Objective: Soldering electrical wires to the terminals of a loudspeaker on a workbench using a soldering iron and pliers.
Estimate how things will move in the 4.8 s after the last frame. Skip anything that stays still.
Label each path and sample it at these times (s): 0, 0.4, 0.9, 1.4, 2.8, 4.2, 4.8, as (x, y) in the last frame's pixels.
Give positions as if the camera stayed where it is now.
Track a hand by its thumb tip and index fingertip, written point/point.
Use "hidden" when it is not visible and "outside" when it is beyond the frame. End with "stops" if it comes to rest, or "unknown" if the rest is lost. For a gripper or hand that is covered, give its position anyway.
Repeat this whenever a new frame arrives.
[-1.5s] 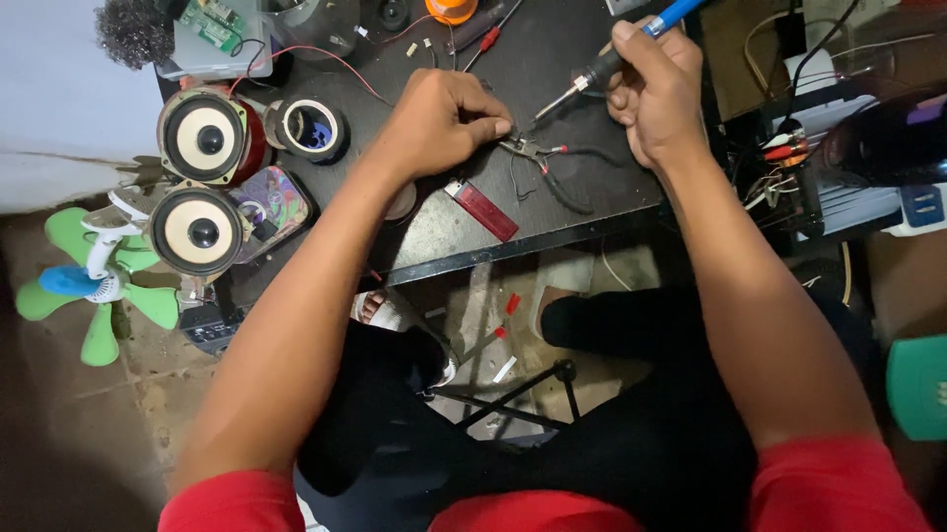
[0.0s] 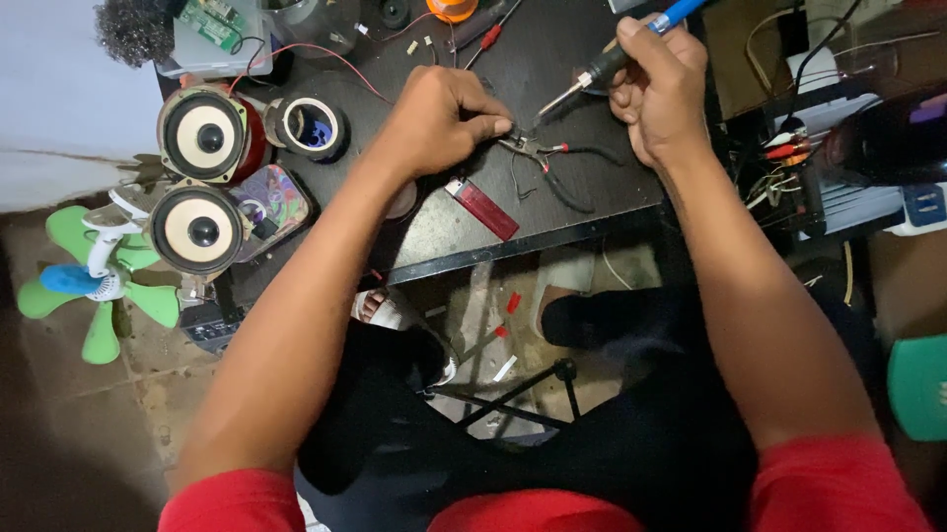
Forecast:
blue-handled soldering iron: (621, 52) (625, 49) (638, 42) (640, 43) (626, 54) (639, 36) (608, 157)
strand of silver solder wire: (515, 129) (498, 112) (489, 106) (508, 117) (506, 124) hidden (431, 120)
left hand: (509, 124)/(511, 123) (497, 126)/(501, 104) (486, 111)/(486, 104) (502, 117)/(500, 114) (496, 117)/(501, 119) (524, 151)/(477, 174) (505, 165)/(483, 170)
right hand: (624, 28)/(624, 56) (635, 24)/(630, 47) (641, 24)/(638, 46) (645, 23)/(636, 51) (619, 31)/(617, 58) (644, 21)/(624, 26) (552, 192)/(573, 137)

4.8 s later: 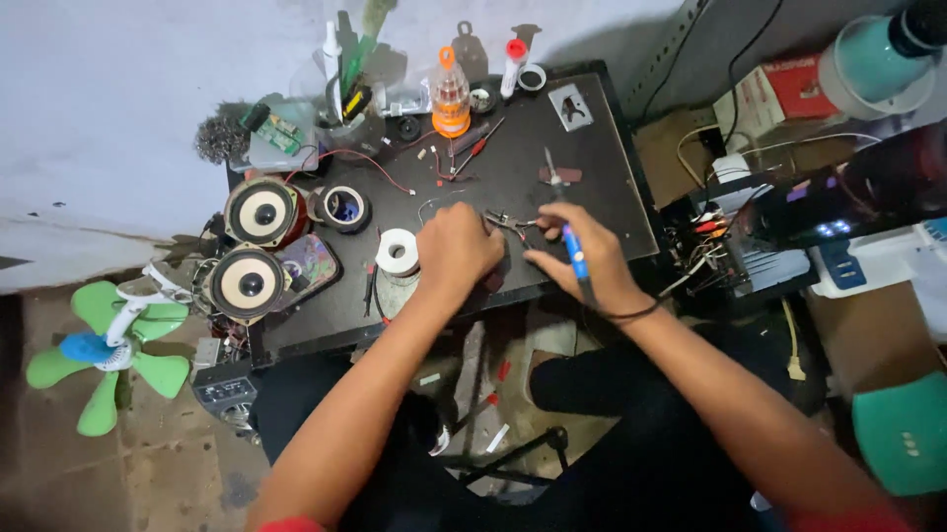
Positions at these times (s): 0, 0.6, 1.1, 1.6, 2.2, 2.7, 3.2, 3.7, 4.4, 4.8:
blue-handled soldering iron: (567, 225) (572, 220) (575, 220) (604, 168) (563, 179) stops
short thin black wire: hidden (492, 213) (489, 164) (499, 211) (499, 211) (486, 213) (492, 217) (495, 224) (500, 228) (498, 216)
left hand: (491, 234)/(473, 239) (490, 230)/(480, 235) (475, 186)/(478, 186) (497, 212)/(494, 213) (502, 221)/(501, 222) (454, 187)/(473, 189) (478, 203)/(478, 184) (469, 196)/(476, 180) (493, 202)/(494, 196) (487, 205)/(491, 200)
right hand: (527, 252)/(540, 210) (546, 239)/(548, 219) (549, 238)/(552, 214) (533, 203)/(582, 162) (505, 208)/(543, 185) (497, 214)/(531, 204) (507, 210)/(544, 198) (515, 204)/(547, 183) (513, 209)/(547, 180) (507, 214)/(550, 191)

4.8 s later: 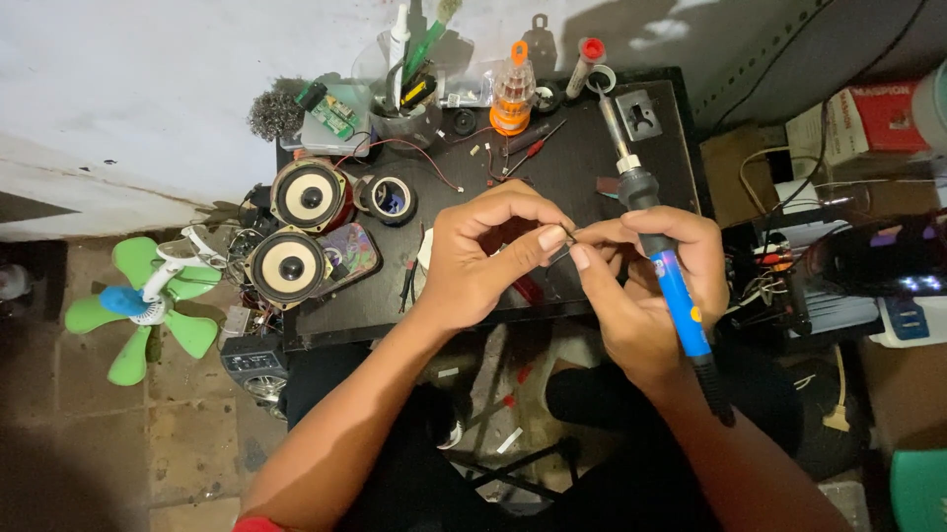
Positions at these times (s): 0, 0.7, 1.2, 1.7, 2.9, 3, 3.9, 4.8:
blue-handled soldering iron: (648, 216) (643, 217) (670, 207) (657, 204) (676, 199) (674, 199) (618, 288) (605, 294)
short thin black wire: (568, 241) (578, 237) (583, 229) (581, 218) (590, 220) (587, 219) (526, 184) (523, 186)
left hand: (561, 229)/(564, 224) (575, 236)/(576, 226) (578, 227)/(581, 228) (570, 213)/(575, 214) (583, 227)/(583, 225) (584, 223)/(579, 224) (521, 192)/(520, 200) (519, 192)/(519, 200)
right hand: (577, 239)/(631, 221) (582, 230)/(624, 214) (597, 222)/(650, 191) (594, 218)/(639, 191) (606, 217)/(657, 188) (611, 216)/(655, 189) (616, 317)/(609, 279) (604, 320)/(591, 287)

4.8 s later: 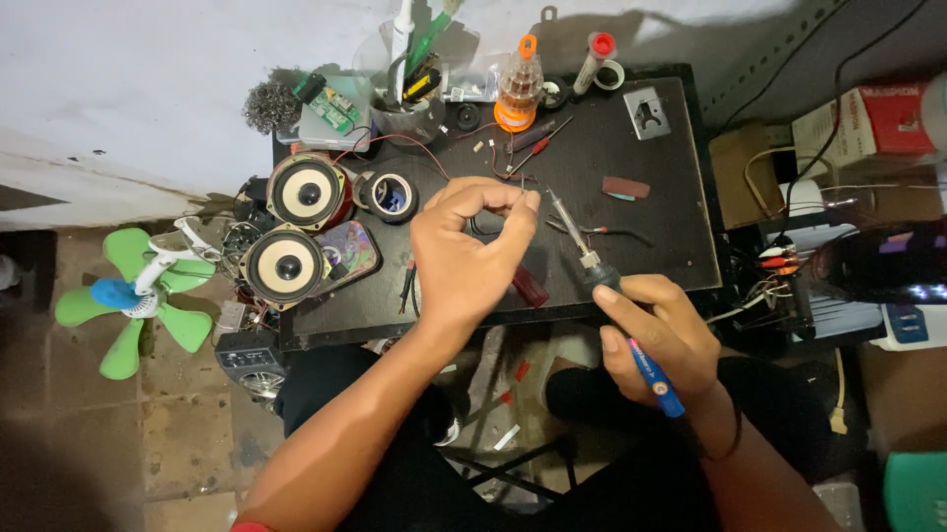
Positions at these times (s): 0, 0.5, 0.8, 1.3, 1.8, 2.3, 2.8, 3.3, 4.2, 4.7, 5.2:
blue-handled soldering iron: (614, 301) (627, 294) (690, 253) (674, 257) (704, 241) (778, 213) (751, 212) (736, 214) (730, 196) (743, 187) (751, 197)
short thin black wire: (533, 189) (542, 197) (616, 254) (632, 265) (523, 194) (411, 121) (523, 179) hidden hidden hidden hidden
left hand: (528, 195)/(528, 204) (535, 199)/(534, 206) (609, 251)/(605, 257) (622, 262)/(621, 265) (569, 220)/(569, 227) (395, 119)/(410, 123) (515, 182)/(519, 184) (462, 140)/(463, 147) (425, 128)/(423, 128) (482, 170)/(492, 160) (491, 186)/(494, 142)
right hand: (612, 328)/(599, 294) (618, 323)/(613, 286) (660, 269)/(680, 250) (632, 271)/(663, 255) (671, 255)/(698, 237) (750, 230)/(781, 203) (727, 222)/(751, 196) (715, 225)/(736, 200) (725, 204)/(734, 170) (744, 194)/(754, 160) (747, 205)/(753, 170)

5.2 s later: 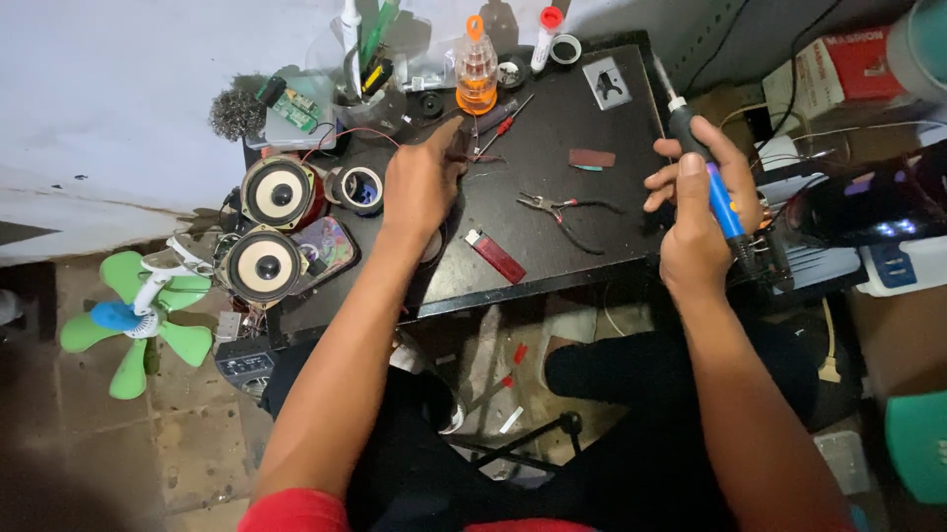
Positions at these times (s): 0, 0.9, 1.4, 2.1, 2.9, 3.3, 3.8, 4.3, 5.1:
blue-handled soldering iron: (697, 149) (642, 185) (632, 185) (632, 181) (637, 165) (663, 153) (668, 152) (674, 154) (646, 143)
short thin black wire: hidden (554, 207) (560, 212) (565, 213) (556, 195) (521, 209) (489, 221) stops
small red wire piece: hidden (547, 199) (563, 209) (569, 210) (578, 205) (600, 190) (603, 190) (607, 195) (580, 183)
left hand: (458, 169)/(454, 125) (544, 203)/(528, 144) (557, 216)/(542, 158) (565, 220)/(548, 161) (554, 205)/(543, 180) (530, 233)/(543, 224) (460, 152)/(460, 139) (240, 204)/(249, 199) (405, 185)/(419, 183)
right hand: (694, 157)/(697, 122) (565, 214)/(611, 174) (570, 214)/(604, 181) (571, 210)/(603, 175) (580, 208)/(618, 160) (605, 189)/(645, 146) (608, 191)/(647, 145) (611, 188)/(657, 151) (584, 183)/(626, 138)

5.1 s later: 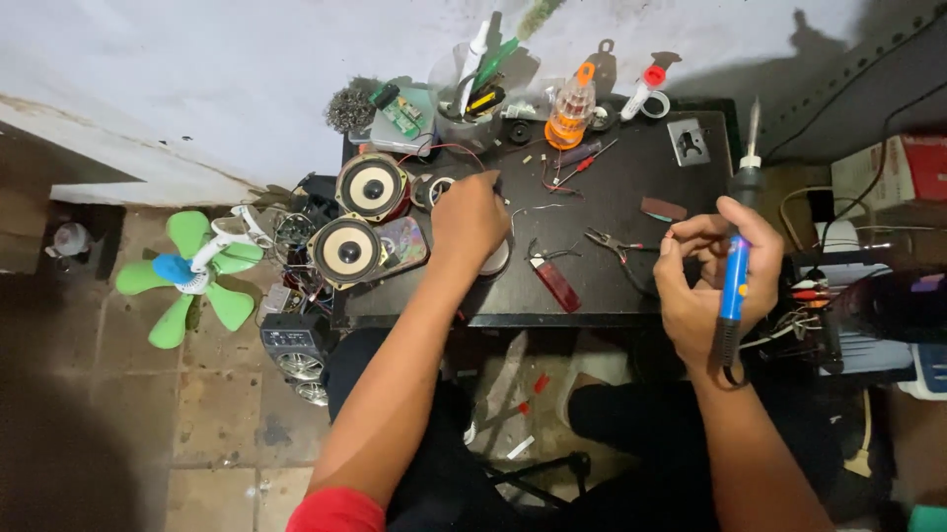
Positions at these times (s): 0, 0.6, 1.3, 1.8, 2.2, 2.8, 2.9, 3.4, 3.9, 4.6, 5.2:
blue-handled soldering iron: (743, 211) (734, 200) (749, 191) (731, 180) (727, 182) (709, 181) (709, 182) (708, 190) (707, 197) (689, 196) (645, 211)
small red wire piece: (669, 235) (657, 220) (668, 212) (655, 204) (653, 206) (638, 205) (637, 207) (637, 215) (636, 222) (624, 222) (582, 241)
left hand: (484, 203)/(496, 203) (498, 177)/(499, 162) (517, 167)/(518, 140) (494, 201)/(499, 181) (520, 194)/(501, 168) (504, 198)/(504, 167) (470, 186)/(470, 156) (287, 258)/(277, 225) (301, 308)/(299, 288) (293, 297)/(310, 252) (398, 283)/(412, 259)
right hand: (671, 235)/(726, 203) (661, 221)/(718, 186) (673, 213)/(737, 177) (656, 206)/(712, 171) (656, 208)/(711, 174) (642, 206)/(690, 173) (641, 209)/(692, 173) (648, 216)/(693, 182) (644, 219)/(690, 188) (628, 221)/(673, 187) (589, 241)/(625, 209)

